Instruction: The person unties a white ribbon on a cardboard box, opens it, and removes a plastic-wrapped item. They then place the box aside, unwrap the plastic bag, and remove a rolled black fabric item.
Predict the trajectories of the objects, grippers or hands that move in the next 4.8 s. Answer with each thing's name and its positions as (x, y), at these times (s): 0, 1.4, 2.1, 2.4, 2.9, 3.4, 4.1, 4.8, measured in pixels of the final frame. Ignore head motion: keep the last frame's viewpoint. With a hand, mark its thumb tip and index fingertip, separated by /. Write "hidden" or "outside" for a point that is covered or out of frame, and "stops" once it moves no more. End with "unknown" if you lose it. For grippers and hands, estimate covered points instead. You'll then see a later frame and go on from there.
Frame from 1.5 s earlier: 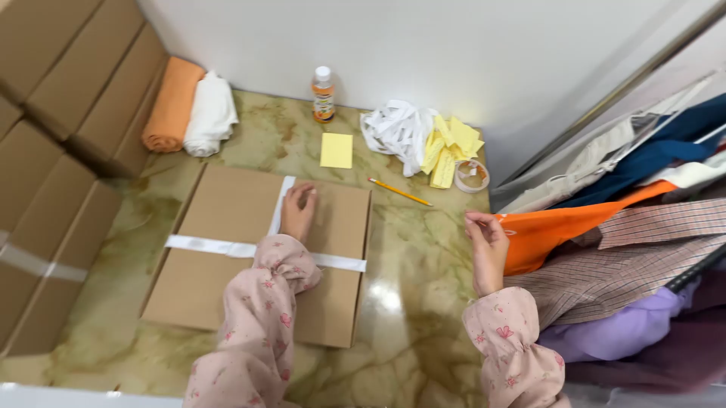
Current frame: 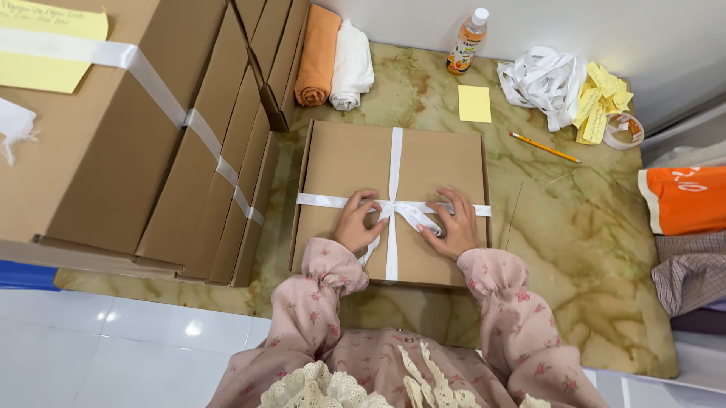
left hand: (386, 220)/(379, 211) (374, 205)/(372, 208) (376, 203)/(379, 206) (370, 197)/(375, 205) (320, 187)/(334, 195) (377, 207)/(360, 181) (366, 214)/(358, 189) (352, 189)/(350, 190)
right hand: (418, 227)/(427, 205) (436, 214)/(442, 222) (412, 218)/(421, 213) (410, 226)/(421, 228) (510, 211)/(514, 216) (468, 197)/(482, 191) (460, 179)/(454, 184) (487, 212)/(487, 203)

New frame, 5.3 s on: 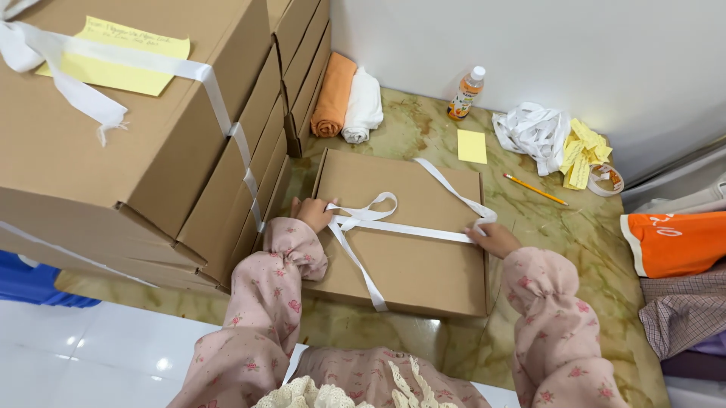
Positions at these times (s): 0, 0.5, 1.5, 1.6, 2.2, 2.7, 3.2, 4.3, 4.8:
flat cardboard box: (395, 230) (395, 230) (418, 221) (416, 219) (416, 217) stops
white ribbon: (383, 224) (413, 189) (385, 293) (384, 293) (380, 311) (375, 309) (370, 303) (384, 314) (387, 305)
left hand: (331, 208)/(329, 214) (339, 153)/(323, 174) (303, 256)/(299, 261) (303, 260)/(298, 263) (305, 267)/(299, 269) (309, 275)/(302, 277) (319, 273)/(314, 279) (389, 290)/(378, 302) (409, 290)/(400, 307)
right hand: (465, 232)/(475, 242) (525, 199)/(525, 216) (481, 316)/(485, 311) (478, 315)/(481, 315) (467, 314)/(467, 322) (440, 312)/(438, 321) (412, 306)/(419, 320) (409, 293)/(399, 295) (388, 292)/(381, 280)

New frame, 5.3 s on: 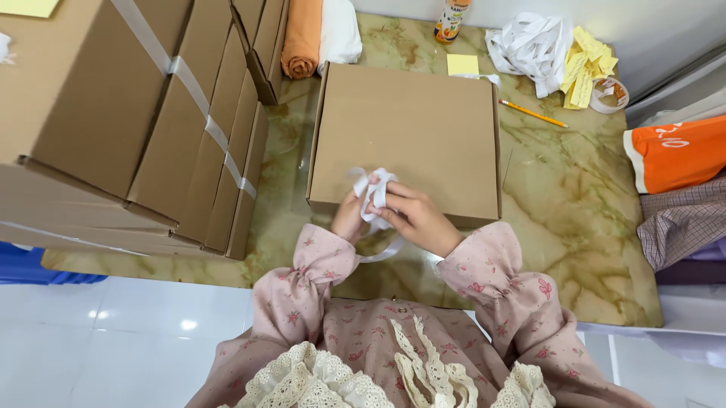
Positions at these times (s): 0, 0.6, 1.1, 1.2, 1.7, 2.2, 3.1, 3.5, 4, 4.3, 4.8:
white ribbon: (375, 198) (373, 226) (350, 207) (352, 207) (391, 220) (370, 209) (370, 197) (333, 197) (394, 211) (398, 219) (376, 197)
left hand: (377, 183)/(388, 178) (376, 184)/(367, 204) (346, 161)/(345, 181) (349, 160)/(349, 179) (400, 185)/(403, 217) (379, 158)/(379, 183) (382, 173)/(380, 195) (333, 170)/(335, 185) (424, 204)/(414, 216) (420, 214)/(417, 218) (378, 164)/(382, 170)
right hand: (373, 210)/(371, 213) (393, 228)/(382, 209) (392, 240)/(389, 226) (392, 238)/(392, 233) (401, 181)/(400, 172) (390, 238)/(392, 226) (384, 224)/(378, 222) (418, 204)/(415, 201) (404, 197)/(408, 178) (410, 197)/(414, 183) (390, 241)/(389, 190)

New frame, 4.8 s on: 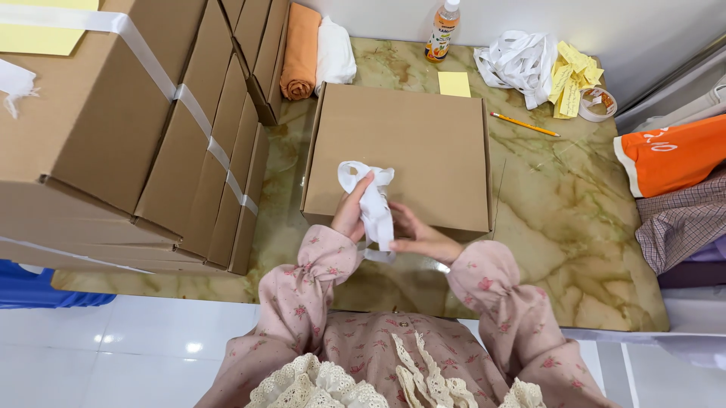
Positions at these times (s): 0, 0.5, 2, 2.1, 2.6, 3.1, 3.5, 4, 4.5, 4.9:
white ribbon: (373, 206) (380, 218) (476, 201) (493, 189) (537, 161) (520, 69) (496, 67) (496, 58) hidden hidden
left hand: (374, 174)/(378, 180) (389, 194)/(383, 207) (490, 196)/(484, 201) (507, 173)/(505, 189) (511, 127)/(506, 134) (471, 88)/(459, 80) (476, 84)/(468, 72) stops
right hand: (387, 248)/(386, 199) (417, 212)/(414, 207) (463, 207)/(463, 187) (477, 198)/(476, 180) (537, 153)/(536, 156) (515, 80)/(519, 60) (489, 74)/(477, 60) (484, 79)/(487, 44) (456, 99)/(451, 74) (446, 95)/(445, 49)

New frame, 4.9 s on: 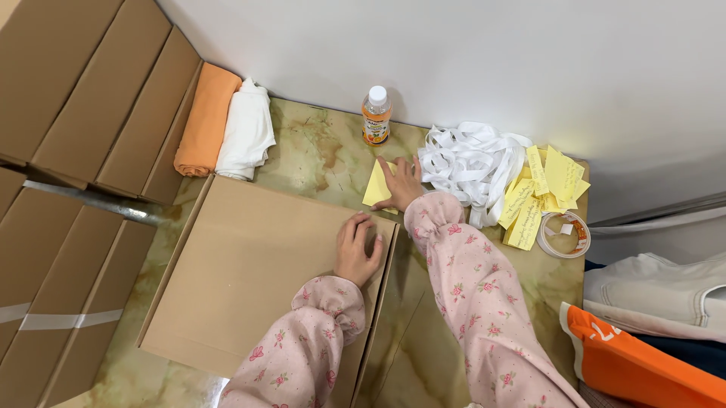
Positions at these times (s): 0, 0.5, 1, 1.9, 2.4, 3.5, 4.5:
flat cardboard box: (272, 283) (272, 283) (272, 283) (272, 283) (272, 283) (282, 282) (274, 315)
yellow sticky note: (380, 187) (466, 194) (563, 232) (567, 265) stops
left hand: (380, 237)/(374, 226) (381, 243)/(378, 227) (380, 240)/(376, 224) (356, 314)/(363, 288) (229, 308)/(230, 282) (118, 346)/(157, 325) (77, 384)/(109, 372)
right hand: (372, 211)/(379, 156) (493, 206)/(504, 202) (583, 251)/(590, 250) (480, 375)/(479, 359) outside/(389, 385) outside/(347, 398) outside

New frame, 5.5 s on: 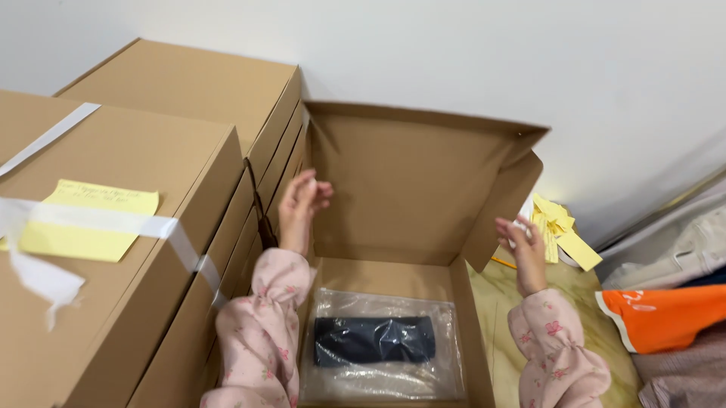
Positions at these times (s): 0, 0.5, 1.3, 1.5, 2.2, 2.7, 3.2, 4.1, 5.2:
black fabric roll in clear plastic bag: (377, 342) (377, 342) (386, 356) (381, 354) (386, 369) (377, 379) (309, 352) (270, 305) (288, 233)
left hand: (312, 184)/(313, 173) (319, 218)/(322, 216) (353, 320)/(329, 307) (345, 320)/(309, 312) (354, 338)/(333, 339) (341, 383)/(328, 332) (257, 379)/(253, 365) (226, 399)/(272, 366) (329, 208)/(322, 221)
right hand: (509, 223)/(516, 216) (484, 238)/(488, 229) (421, 353)/(446, 335) (420, 346)/(451, 338) (419, 349)/(433, 355) (414, 345)/(420, 342) (449, 327)/(461, 298) (475, 339)/(474, 310) (480, 334)/(478, 308)

